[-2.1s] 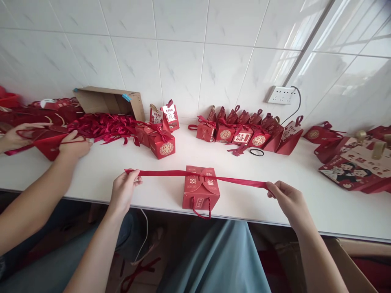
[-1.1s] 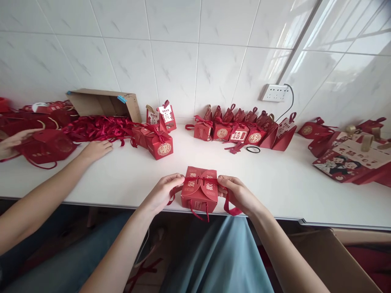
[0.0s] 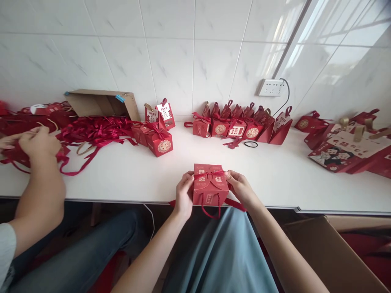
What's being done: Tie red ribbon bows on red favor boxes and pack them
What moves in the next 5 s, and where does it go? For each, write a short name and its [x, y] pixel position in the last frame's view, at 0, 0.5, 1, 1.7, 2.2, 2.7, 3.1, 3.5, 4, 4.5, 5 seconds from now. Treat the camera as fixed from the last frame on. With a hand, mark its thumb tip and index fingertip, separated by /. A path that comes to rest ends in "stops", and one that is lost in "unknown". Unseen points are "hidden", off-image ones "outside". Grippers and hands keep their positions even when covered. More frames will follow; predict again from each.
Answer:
red favor box with cord handles: [210, 186] [208, 184] [208, 181] [227, 209] [232, 202] [227, 185] [228, 185] [226, 187] [218, 188] [221, 185] [225, 187]
red satin ribbon: [209, 174] [207, 173] [206, 174] [224, 180] [218, 181] [226, 174] [227, 173] [226, 175] [218, 174] [221, 174] [224, 174]
left hand: [193, 175]/[195, 177] [191, 185]/[191, 189] [210, 198]/[193, 165] [228, 207]/[218, 179] [220, 202]/[216, 179] [209, 187]/[210, 182] [211, 173]/[204, 184] [206, 171]/[196, 182] [202, 159]/[190, 171] [207, 170]/[198, 180] [208, 171]/[200, 180]
right hand: [224, 171]/[226, 182] [229, 187]/[234, 173] [208, 192]/[208, 177] [228, 198]/[230, 190] [251, 182]/[241, 181] [247, 189]/[242, 178] [244, 174]/[249, 187] [245, 171]/[250, 185] [252, 165]/[260, 180] [236, 177]/[247, 190] [236, 171]/[230, 176]

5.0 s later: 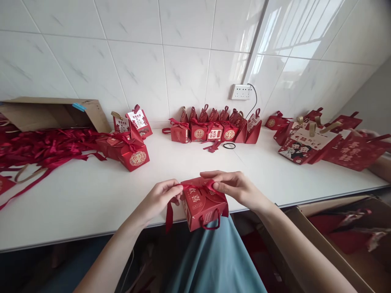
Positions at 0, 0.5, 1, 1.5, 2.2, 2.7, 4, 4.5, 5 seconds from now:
red satin ribbon: [202, 187] [199, 189] [197, 191] [200, 193] [197, 192] [192, 188] [198, 187] [195, 183] [193, 183]
left hand: [185, 186]/[178, 197] [196, 210]/[184, 223] [177, 187]/[168, 196] [178, 198]/[177, 209] [186, 194]/[178, 208] [187, 191]/[184, 198] [197, 182]/[199, 187] [197, 180]/[192, 181] [196, 173]/[197, 176]
right hand: [212, 184]/[208, 189] [201, 171]/[200, 178] [218, 190]/[226, 207] [224, 184]/[233, 200] [208, 186]/[201, 192] [196, 182]/[190, 189] [199, 184]/[194, 181] [195, 182]/[198, 174] [196, 183]/[193, 185]

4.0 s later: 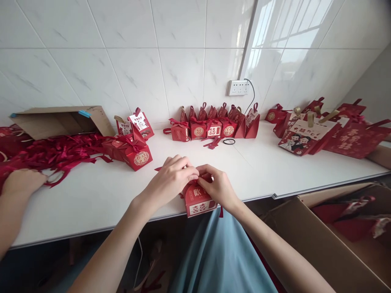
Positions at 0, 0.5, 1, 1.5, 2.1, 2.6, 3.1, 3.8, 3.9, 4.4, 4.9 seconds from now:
left hand: [196, 175]/[198, 180] [196, 174]/[191, 175] [195, 168]/[196, 170] [191, 177]/[193, 181] [193, 183]/[197, 181] [194, 174]/[198, 183] [192, 172]/[198, 180] [187, 179]/[188, 182] [187, 180]/[187, 185] [186, 181]/[185, 189] [188, 182]/[185, 190]
right hand: [199, 177]/[194, 175] [195, 176]/[197, 169] [196, 177]/[193, 179] [196, 175]/[201, 175] [198, 175]/[198, 176] [200, 174]/[200, 174] [201, 182]/[195, 186] [214, 181]/[205, 185] [216, 181]/[206, 185] [213, 172]/[225, 190] [205, 177]/[211, 186]

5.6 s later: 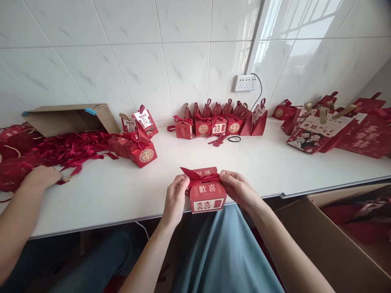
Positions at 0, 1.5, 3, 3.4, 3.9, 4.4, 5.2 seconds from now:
red satin ribbon: [202, 179] [200, 180] [200, 181] [202, 183] [204, 182] [213, 180] [205, 178]
left hand: [189, 178]/[190, 186] [195, 162]/[193, 169] [191, 175]/[180, 191] [191, 179]/[185, 192] [189, 179]/[185, 188] [205, 182]/[209, 184] [206, 182]/[207, 168]
right hand: [219, 172]/[223, 182] [219, 180]/[219, 184] [212, 172]/[225, 187] [217, 174]/[227, 187] [224, 174]/[228, 188] [221, 166]/[226, 176] [216, 176]/[229, 192]

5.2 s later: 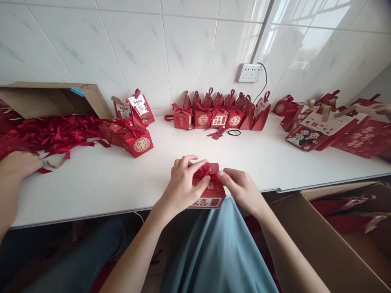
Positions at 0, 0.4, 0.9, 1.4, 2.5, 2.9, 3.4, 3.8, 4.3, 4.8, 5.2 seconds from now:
red favor box with cord handles: [209, 189] [205, 188] [208, 187] [200, 177] [197, 174] [199, 175] [197, 178] stops
red satin ribbon: [205, 172] [203, 175] [205, 174] [199, 168] [196, 170] [197, 169] [196, 169] [197, 169] [197, 172] stops
left hand: [206, 176]/[207, 162] [186, 170]/[176, 187] [184, 173]/[183, 182] [155, 176]/[166, 179] [180, 196]/[183, 206] [174, 215]/[176, 221] [178, 178]/[181, 174] [188, 194]/[199, 180] [185, 156]/[173, 174] [180, 168]/[171, 184] [181, 168]/[173, 183]
right hand: [218, 170]/[229, 186] [220, 171]/[227, 188] [224, 170]/[233, 183] [243, 168]/[249, 161] [203, 191]/[210, 153] [204, 190]/[211, 154] [203, 195]/[209, 157] [204, 194]/[209, 158] [244, 161]/[223, 168] [211, 166]/[218, 182] [223, 171]/[213, 165]

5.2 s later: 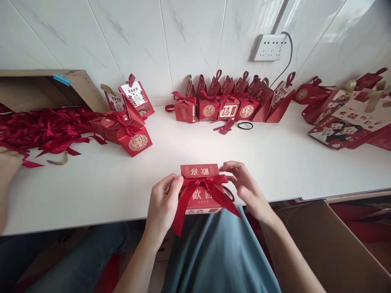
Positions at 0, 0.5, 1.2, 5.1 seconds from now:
red favor box with cord handles: [201, 189] [211, 191] [253, 208] hidden
red satin ribbon: [202, 181] [215, 196] [254, 209] hidden
left hand: [181, 176]/[171, 194] [203, 220]/[209, 222] [188, 191]/[187, 204] [234, 193]/[234, 184]
right hand: [235, 187]/[221, 170] [210, 218]/[237, 161] [250, 241]/[326, 188] [270, 209]/[260, 208]

